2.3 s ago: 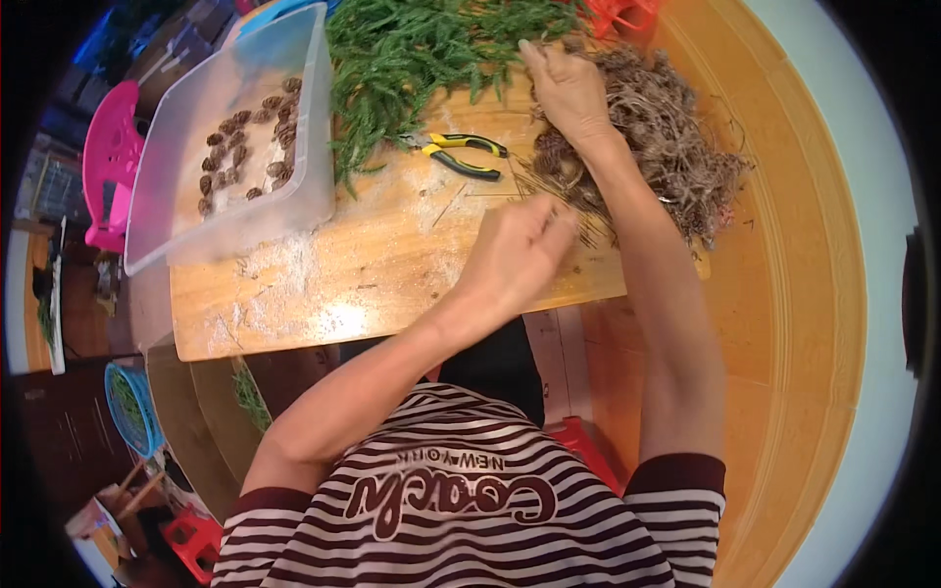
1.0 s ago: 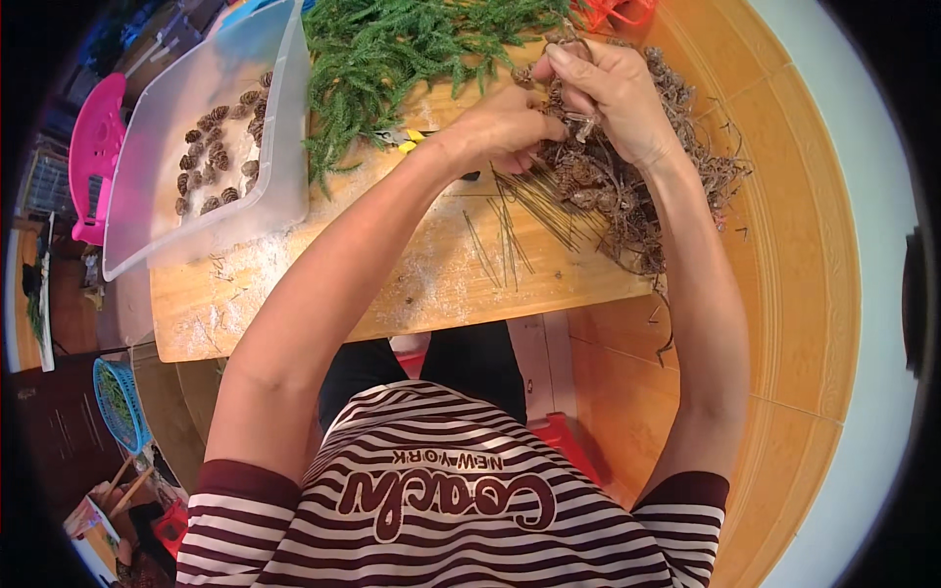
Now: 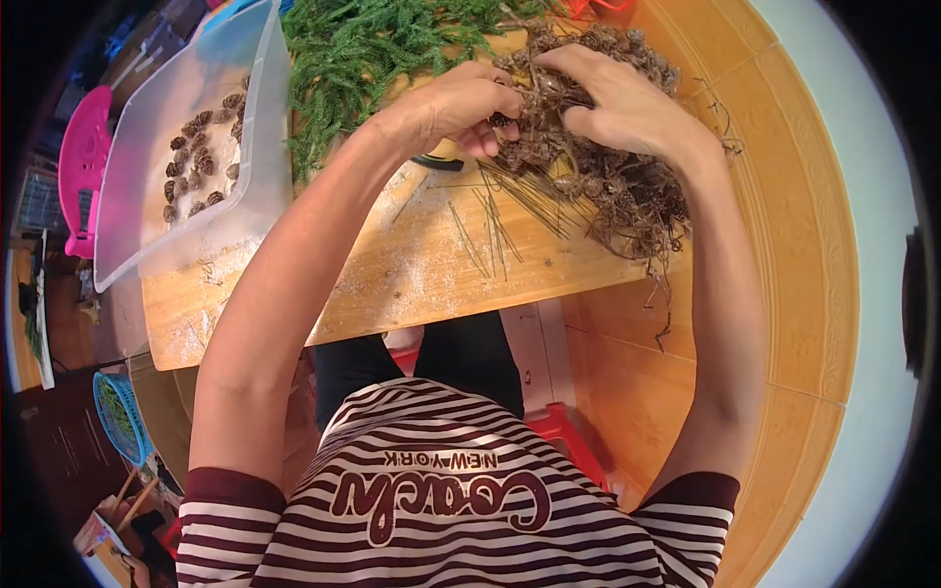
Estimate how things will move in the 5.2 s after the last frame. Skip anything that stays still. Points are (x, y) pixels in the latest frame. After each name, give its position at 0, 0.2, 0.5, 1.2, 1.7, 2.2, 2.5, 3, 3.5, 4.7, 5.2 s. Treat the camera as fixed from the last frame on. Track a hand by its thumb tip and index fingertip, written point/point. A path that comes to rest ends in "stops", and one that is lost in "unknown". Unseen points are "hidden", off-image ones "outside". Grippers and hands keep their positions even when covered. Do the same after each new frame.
tangled bunch of dried twigs with pine cones: (610, 154) (612, 152) (599, 136) (618, 128) (610, 145) (621, 148) (627, 147) (623, 151) (633, 144) (623, 123) (632, 129)
handful of small brown pine cones: hidden hidden hidden hidden (487, 108) (513, 145) (501, 154) (489, 147) (501, 164) hidden hidden
left hand: (519, 107)/(520, 111) (519, 102)/(519, 107) (531, 106)/(513, 110) (555, 168)/(545, 187) (460, 89)/(470, 94) (542, 90)/(544, 109) (517, 82)/(525, 97) (513, 87)/(515, 97) (525, 136)/(520, 148) (538, 168)/(526, 184) (534, 171)/(523, 183)
right hand: (571, 108)/(548, 50) (551, 105)/(531, 60) (543, 106)/(533, 75) (556, 51)/(563, 44) (535, 60)/(542, 64) (522, 54)/(538, 56) (519, 54)/(542, 66) (520, 50)/(539, 54) (530, 54)/(541, 49) (527, 64)/(537, 66) (531, 83)/(539, 79)

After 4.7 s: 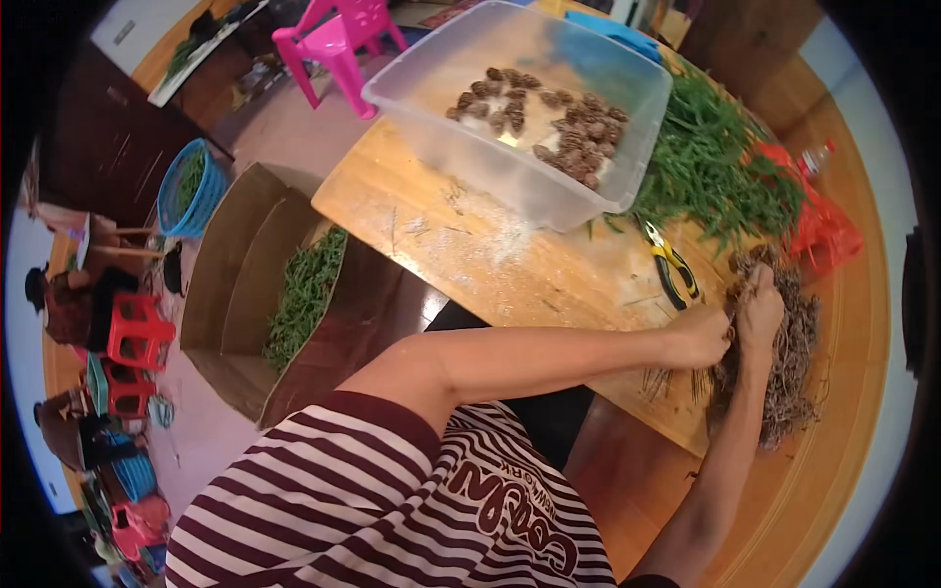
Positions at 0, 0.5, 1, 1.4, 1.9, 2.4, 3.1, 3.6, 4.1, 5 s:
tangled bunch of dried twigs with pine cones: (772, 350) (772, 357) (764, 356) (768, 356) (770, 354) (771, 354) (771, 353) (765, 341) (761, 367) (772, 349)
left hand: (719, 342)/(705, 346) (718, 343)/(702, 343) (713, 327)/(703, 330) (712, 336)/(706, 331) (721, 331)/(705, 342) (728, 331)/(716, 342) (732, 341)/(720, 346) (725, 423)/(709, 427) (789, 312)/(761, 300) (605, 78)/(596, 71)
right hand: (754, 270)/(755, 275) (744, 281)/(749, 282) (729, 269)/(737, 261) (737, 272)/(738, 277) (749, 273)/(756, 275) (751, 271)/(756, 270) (756, 270)/(761, 270) (774, 264)/(779, 270) (793, 268)/(788, 265) (784, 263)/(783, 265)

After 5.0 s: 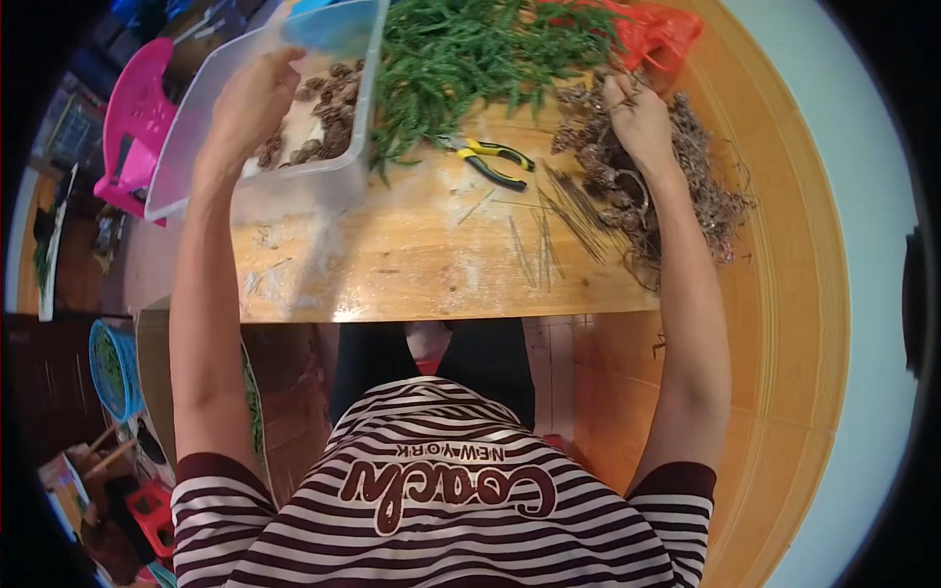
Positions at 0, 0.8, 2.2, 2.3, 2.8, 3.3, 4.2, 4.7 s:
tangled bunch of dried twigs with pine cones: (654, 169) (644, 169) (637, 184) (637, 185) (638, 183) (649, 178) stops
left hand: (300, 60)/(299, 57) (587, 149)/(563, 154) (584, 175)/(576, 171) (585, 174)/(577, 170) (575, 172)/(571, 173) (576, 170)/(564, 184) (590, 168)/(575, 181) (581, 210)/(574, 217)

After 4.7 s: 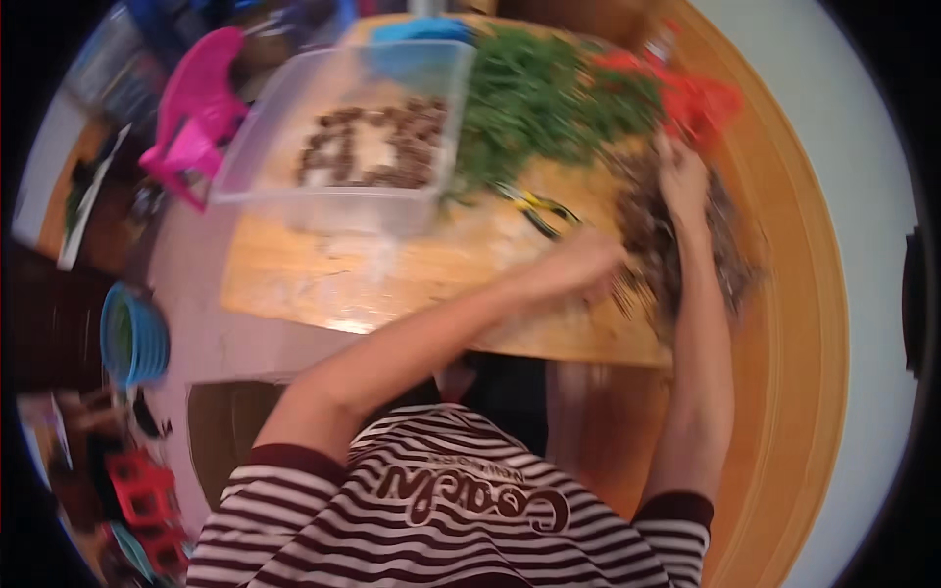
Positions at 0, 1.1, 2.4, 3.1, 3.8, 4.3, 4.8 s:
left hand: (610, 265)/(603, 271) (648, 225)/(616, 207) (627, 207)/(620, 204) (621, 213)/(612, 210) (619, 220)/(618, 218) (623, 203)/(614, 210) (634, 181)/(620, 206)
right hand: (654, 137)/(655, 141) (656, 146)/(650, 163) (634, 186)/(634, 191) (634, 209)/(629, 205) (634, 207)/(623, 201) (637, 191)/(636, 189) (638, 184)/(639, 183)

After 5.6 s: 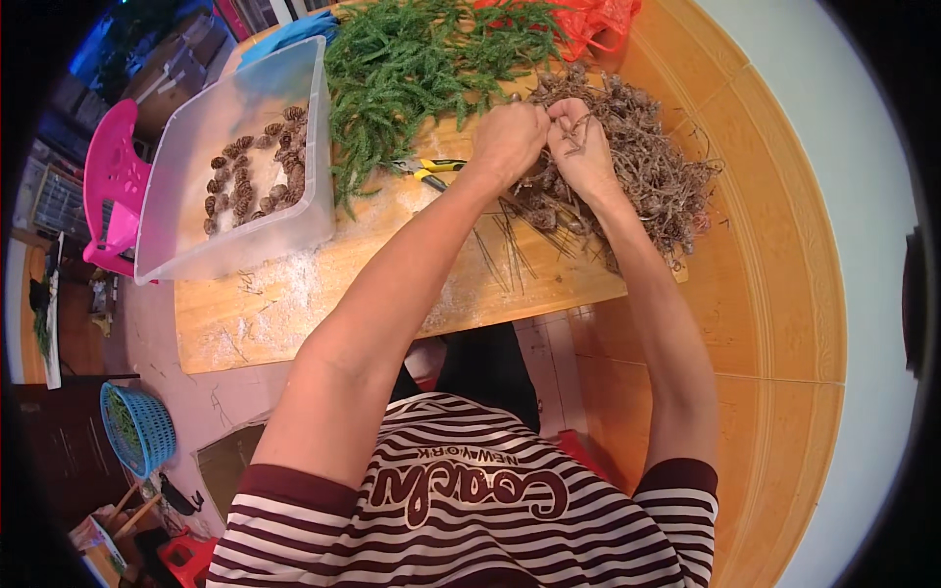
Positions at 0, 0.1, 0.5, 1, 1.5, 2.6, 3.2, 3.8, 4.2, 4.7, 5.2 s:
left hand: (541, 111)/(527, 130) (544, 107)/(524, 125) (546, 107)/(541, 139) (526, 90)/(501, 106) (253, 129)/(240, 136) (563, 131)/(552, 132) (551, 134)/(547, 139) (539, 116)/(534, 119) (539, 120)/(519, 120) (531, 107)/(539, 129) (550, 115)/(545, 134)
right hand: (546, 121)/(548, 117) (547, 115)/(549, 113) (550, 99)/(563, 92) (567, 91)/(569, 88) (590, 85)/(585, 96) (576, 118)/(563, 113) (575, 119)/(564, 112) (566, 121)/(563, 106) (571, 124)/(560, 92) (536, 138)/(533, 111) (543, 127)/(539, 105)

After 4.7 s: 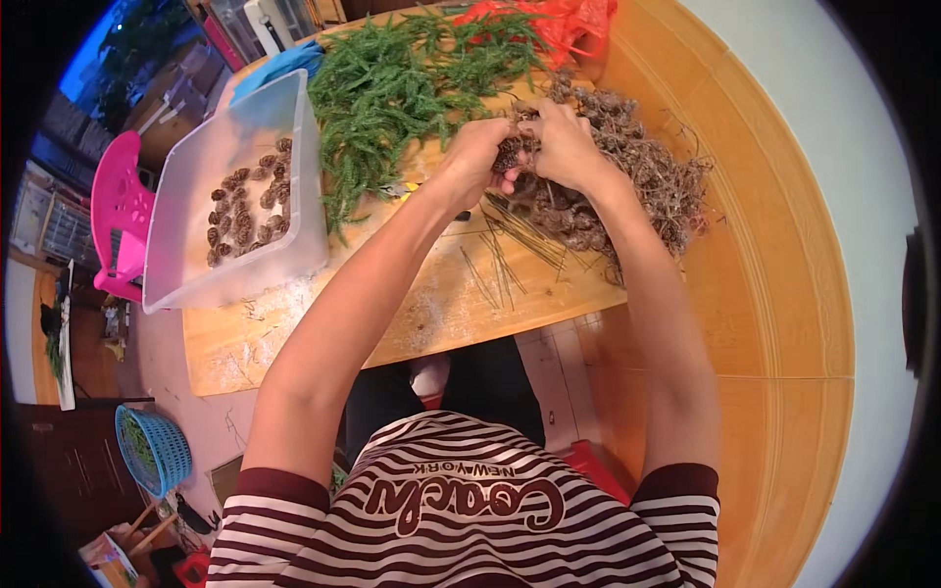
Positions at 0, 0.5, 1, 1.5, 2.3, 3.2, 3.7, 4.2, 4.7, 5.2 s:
tangled bunch of dried twigs with pine cones: (603, 176) (606, 174) (605, 179) (608, 180) (595, 178) (602, 183) (593, 182) (593, 190) (585, 186) (582, 184)
left hand: (512, 123)/(522, 144) (531, 129)/(529, 149) (522, 136)/(518, 151) (531, 142)/(528, 159) (322, 136)/(315, 163) (550, 154)/(505, 108) (535, 144)/(511, 133) (535, 149)/(520, 155) (524, 169)/(505, 171) (513, 160)/(500, 166)
right hand: (522, 153)/(517, 125) (529, 141)/(523, 119) (532, 143)/(519, 116) (529, 136)/(533, 117) (533, 102)/(528, 97) (560, 116)/(545, 115) (540, 95)/(543, 100) (538, 100)/(548, 101) (545, 100)/(546, 95) (541, 110)/(546, 58)

